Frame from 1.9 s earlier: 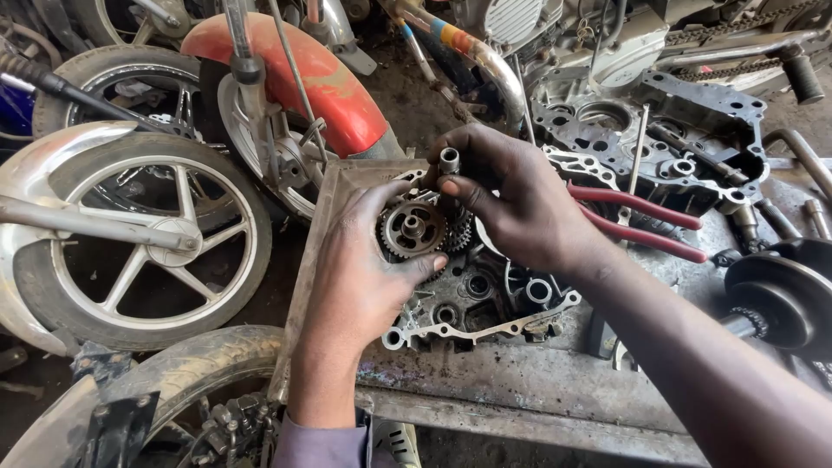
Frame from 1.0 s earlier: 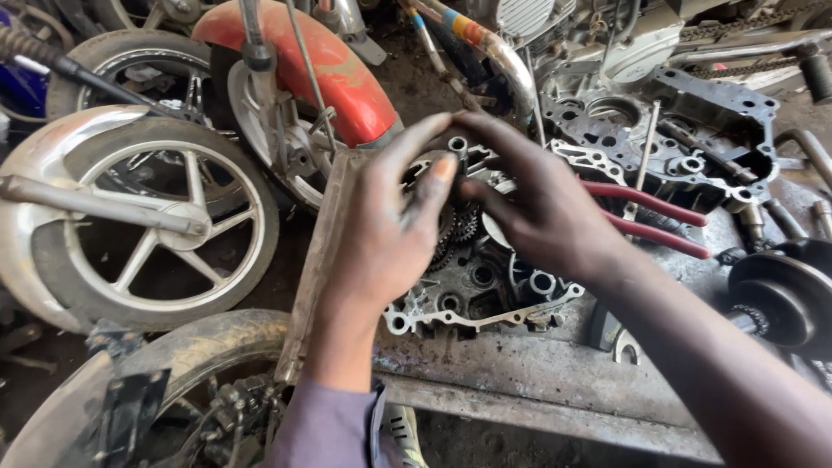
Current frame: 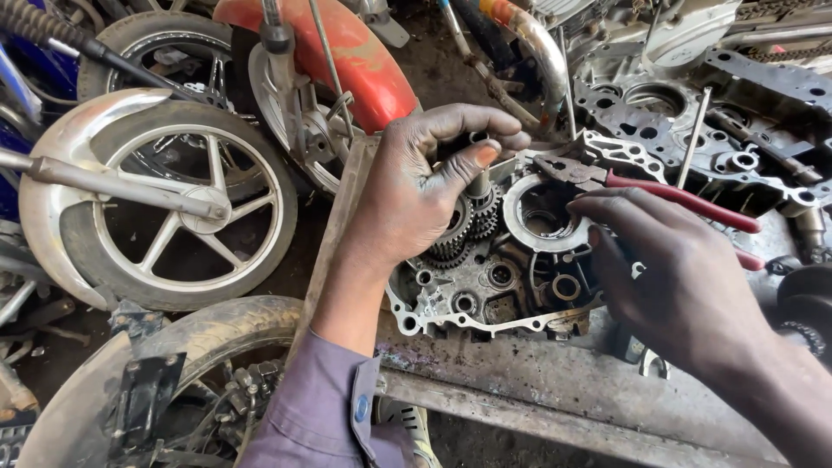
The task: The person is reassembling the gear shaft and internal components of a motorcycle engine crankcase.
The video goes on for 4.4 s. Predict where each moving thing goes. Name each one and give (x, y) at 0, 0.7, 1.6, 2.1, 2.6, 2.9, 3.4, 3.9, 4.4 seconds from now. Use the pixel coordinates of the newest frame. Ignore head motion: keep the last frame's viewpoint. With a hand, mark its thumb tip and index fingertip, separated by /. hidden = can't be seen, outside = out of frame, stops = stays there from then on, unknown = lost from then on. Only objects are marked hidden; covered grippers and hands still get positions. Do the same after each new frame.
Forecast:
red-handled pliers: (621, 191) (616, 186) (630, 180) (651, 193) stops
pair of metal shift forks: hidden hidden hidden (696, 305) (696, 305) (696, 305) (696, 305) (682, 294) (696, 280)
left hand: (502, 143)/(520, 128) (509, 149)/(522, 124) (509, 147)/(520, 147) (501, 149)/(516, 134) (499, 150)/(514, 135) stops
right hand: (596, 237)/(572, 206) (631, 203)/(635, 171) (613, 203)/(639, 186) (717, 167)/(695, 187) (711, 264)/(711, 257) (689, 297)/(720, 269) (697, 337)/(716, 321) (662, 313)/(673, 292) (688, 300)/(666, 259)

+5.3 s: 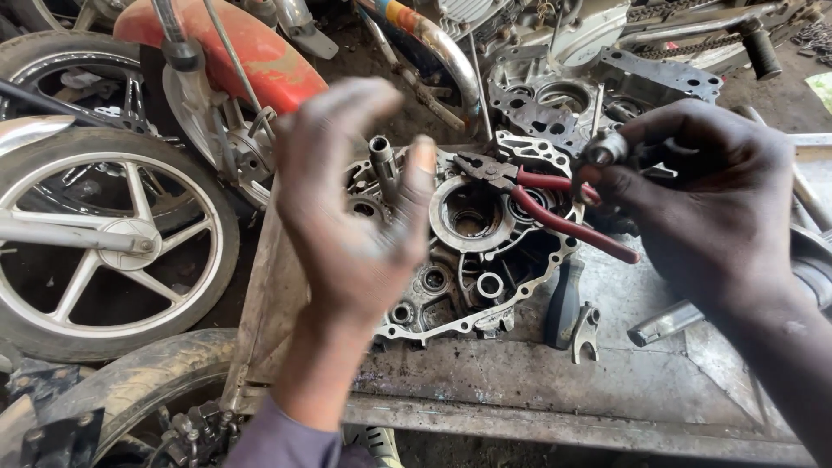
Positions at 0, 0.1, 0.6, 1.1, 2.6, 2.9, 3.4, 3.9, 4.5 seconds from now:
pair of metal shift forks: (603, 156) (587, 163) (523, 193) (465, 218) (467, 248) (442, 237) (361, 244) (206, 206) (264, 212)
single metal shift fork: (586, 333) (586, 333) (586, 333) (586, 333) (457, 258) (429, 247) (396, 266) (176, 218) hidden
grooved gear shift drum: hidden hidden hidden hidden hidden hidden hidden (631, 182) (728, 125)
left hand: (420, 140)/(397, 100) (493, 181)/(482, 151) (526, 211)/(558, 192) (462, 194)/(476, 186) (454, 228)/(483, 223) (425, 210)/(444, 213) (385, 222)/(417, 199) (177, 163)/(203, 148) (265, 173)/(265, 191)
right hand: (579, 171)/(606, 148) (563, 187)/(592, 157) (521, 238)/(524, 182) (599, 330)/(588, 323) (528, 223)/(529, 179) (623, 182)/(619, 189) (631, 226)/(629, 216) (607, 185)/(632, 203) (772, 57)/(730, 117)

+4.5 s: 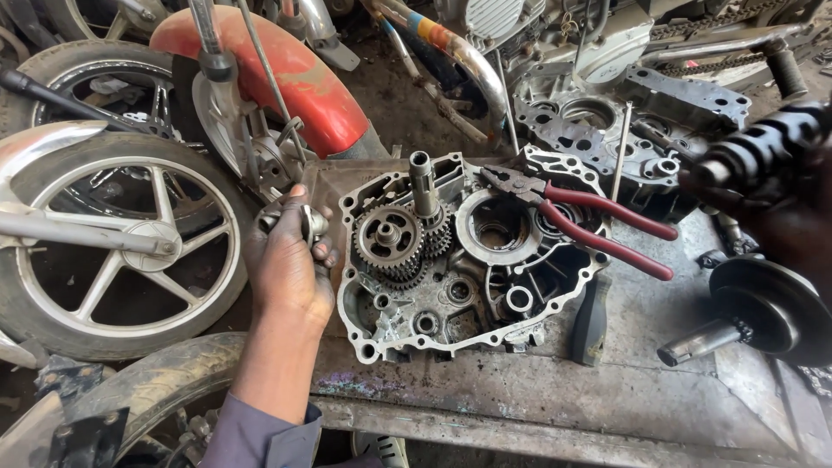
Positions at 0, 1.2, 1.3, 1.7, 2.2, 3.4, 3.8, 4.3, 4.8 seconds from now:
grooved gear shift drum: (761, 146) (701, 200) (715, 197) (785, 166) (797, 163) (695, 196) (693, 190) (689, 190) (690, 183)
long black-handled screwdriver: (602, 254) (646, 220) (659, 211) (719, 174) (731, 120) (665, 139) stops
left hand: (301, 183)/(300, 200) (310, 192)/(312, 201) (309, 195)/(310, 200) (310, 195)/(312, 203) (310, 193)/(314, 197) (318, 193)/(313, 204) (338, 200)/(329, 200) (334, 201)/(332, 199) (342, 207)/(342, 208)
right hand: (810, 81)/(764, 138) (689, 152)/(642, 156) (709, 145)/(666, 144) (803, 98)/(782, 95) (797, 148)/(818, 88) (632, 199)/(631, 180) (633, 214)/(628, 193) (630, 214)/(628, 202) (627, 211)/(632, 198)

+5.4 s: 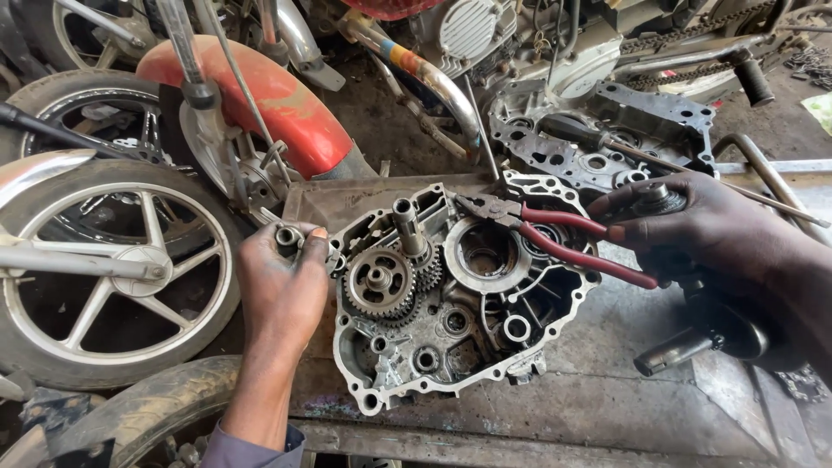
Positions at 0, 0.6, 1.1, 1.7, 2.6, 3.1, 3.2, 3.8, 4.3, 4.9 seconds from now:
crankcase half with gears: (462, 290) (462, 297) (462, 297) (462, 300) (466, 333) (466, 342) (466, 343) (483, 357) (491, 364) (487, 365)
pair of metal shift forks: (289, 238) (282, 245) (287, 246) (310, 257) (301, 278) (291, 293) (289, 294) (298, 312) (302, 316) (307, 331)
single metal shift fork: hidden (330, 264) (332, 263) (328, 286) (326, 312) (324, 330) (325, 331) hidden hidden hidden
grooved gear shift drum: (655, 204) (659, 209) (648, 212) (630, 218) (631, 248) (629, 252) (630, 251) (654, 258) (653, 265) (642, 266)
left hand: (320, 235)/(326, 241) (314, 241)/(319, 232) (320, 249)/(320, 237) (333, 270)/(328, 263) (329, 293)/(334, 282) (324, 308)/(329, 297) (322, 311)/(328, 297) (331, 337)/(341, 320) (342, 339)/(346, 327) (340, 316)/(319, 302)
right hand: (613, 238)/(590, 218) (617, 245)/(587, 224) (616, 250)/(581, 224) (593, 265)/(580, 230) (598, 296)/(586, 259) (588, 300)/(592, 285) (587, 298)/(596, 287) (613, 317)/(617, 290) (623, 318)/(639, 305) (606, 320)/(607, 308)

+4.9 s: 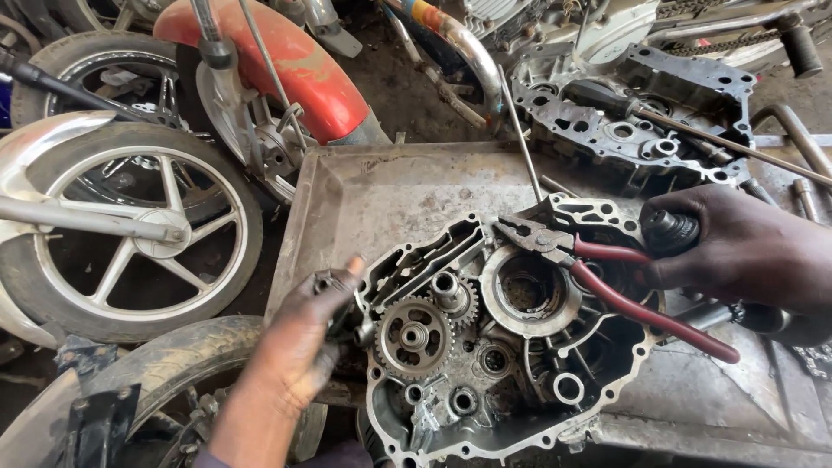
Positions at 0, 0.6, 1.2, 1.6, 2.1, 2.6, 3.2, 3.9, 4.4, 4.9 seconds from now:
crankcase half with gears: (502, 328) (498, 325) (491, 325) (452, 311) (458, 257) stops
pair of metal shift forks: (325, 286) (337, 299) (312, 315) (306, 288) (297, 255) (289, 222) (284, 218) (262, 225) (306, 221) (310, 218)
grooved gear shift drum: (670, 231) (667, 225) (672, 198) (593, 193) (617, 151) (660, 166) (699, 148) (755, 121) (671, 242) (621, 257)
steel shift fork rod: hidden hidden hidden hidden hidden hidden hidden (661, 170) (652, 334) (661, 346)
left hand: (359, 270)/(336, 260) (387, 274)/(386, 274) (358, 286)/(330, 299) (330, 277)/(339, 289) (346, 204)/(340, 205) (330, 195)/(321, 224) (322, 204)/(314, 202) (294, 201)/(291, 203) (360, 209)/(339, 205) (362, 211)/(338, 208)
right hand: (627, 285)/(629, 274) (635, 273)/(646, 267) (620, 271)/(606, 230) (569, 252)/(563, 222) (565, 190)/(574, 162) (640, 198)/(627, 181) (615, 223)/(634, 226) (682, 133)/(710, 154) (627, 268)/(615, 270) (611, 297)/(611, 307)

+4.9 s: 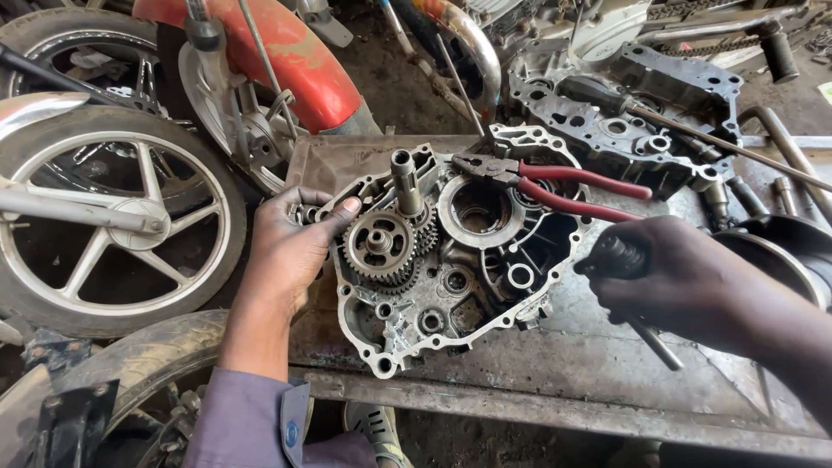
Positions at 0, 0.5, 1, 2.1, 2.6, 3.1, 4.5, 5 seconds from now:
crankcase half with gears: (454, 251) (453, 250) (455, 237) (485, 234) stops
pair of metal shift forks: (303, 213) (303, 227) (288, 219) (423, 208) (391, 193) (402, 201) hidden (349, 212)
single metal shift fork: hidden hidden hidden hidden hidden hidden (509, 239) (479, 233)
grooved gear shift drum: (616, 256) (618, 213) (610, 175) (588, 159) (573, 153) (572, 168) (557, 167) (557, 167)
steel shift fork rod: (654, 343) (596, 290) (608, 258) (501, 143) (467, 110) (479, 124) (430, 137) (342, 82)
left hand: (357, 207)/(332, 204) (354, 217)/(325, 225) (346, 205)/(323, 212) (473, 215)/(476, 208) (446, 187)/(448, 183) (453, 195)/(455, 190) (455, 194)/(477, 208) (323, 117)/(362, 173)
right hand: (605, 295)/(606, 305) (579, 230)/(572, 213) (577, 206)/(570, 158) (602, 143)/(580, 108) (569, 146)/(579, 118) (571, 157)/(582, 103) (531, 246)/(517, 253) (506, 260)/(494, 231)

